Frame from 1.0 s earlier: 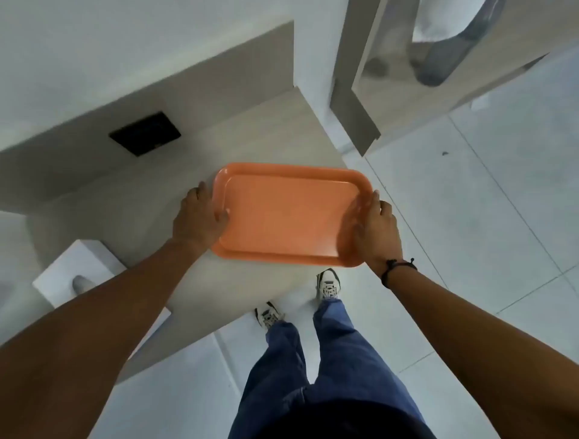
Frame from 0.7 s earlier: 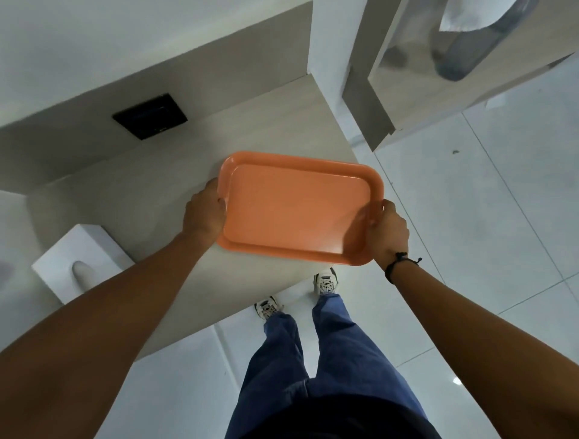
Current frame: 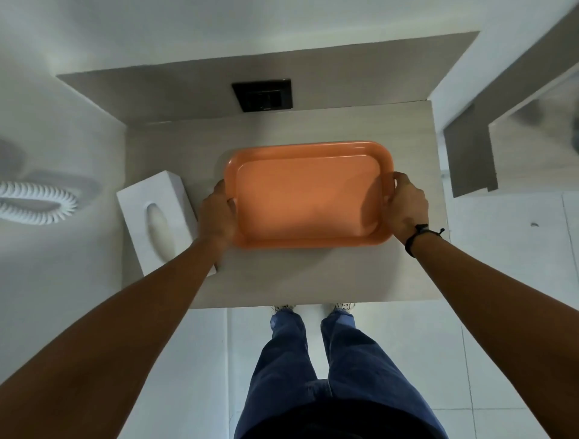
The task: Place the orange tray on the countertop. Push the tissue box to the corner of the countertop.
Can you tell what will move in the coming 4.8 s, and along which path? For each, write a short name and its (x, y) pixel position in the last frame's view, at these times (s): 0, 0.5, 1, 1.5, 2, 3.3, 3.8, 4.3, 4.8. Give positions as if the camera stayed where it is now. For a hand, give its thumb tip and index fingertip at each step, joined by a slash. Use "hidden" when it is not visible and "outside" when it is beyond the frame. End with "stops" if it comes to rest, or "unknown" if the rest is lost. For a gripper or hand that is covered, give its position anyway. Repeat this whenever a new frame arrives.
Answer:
orange tray: (309, 196) (308, 195) (308, 194) (302, 169) (300, 155) (292, 159) stops
white tissue box: (161, 231) (161, 231) (161, 231) (161, 231) (161, 231) (144, 213) (137, 176) (128, 177) (126, 170)
left hand: (228, 200)/(227, 186) (239, 202)/(214, 183) (261, 245)/(224, 221) (257, 219)/(221, 196) (256, 207)/(219, 183) (189, 225)/(132, 210) (175, 194)/(125, 165) (162, 228)/(125, 208) (165, 223)/(132, 209)
right hand: (396, 196)/(393, 180) (391, 194)/(400, 174) (355, 244)/(398, 216) (356, 213)/(389, 184) (353, 198)/(386, 168) (224, 257)/(226, 214) (225, 257)/(225, 215) (181, 212)/(192, 192) (157, 177)/(169, 180)

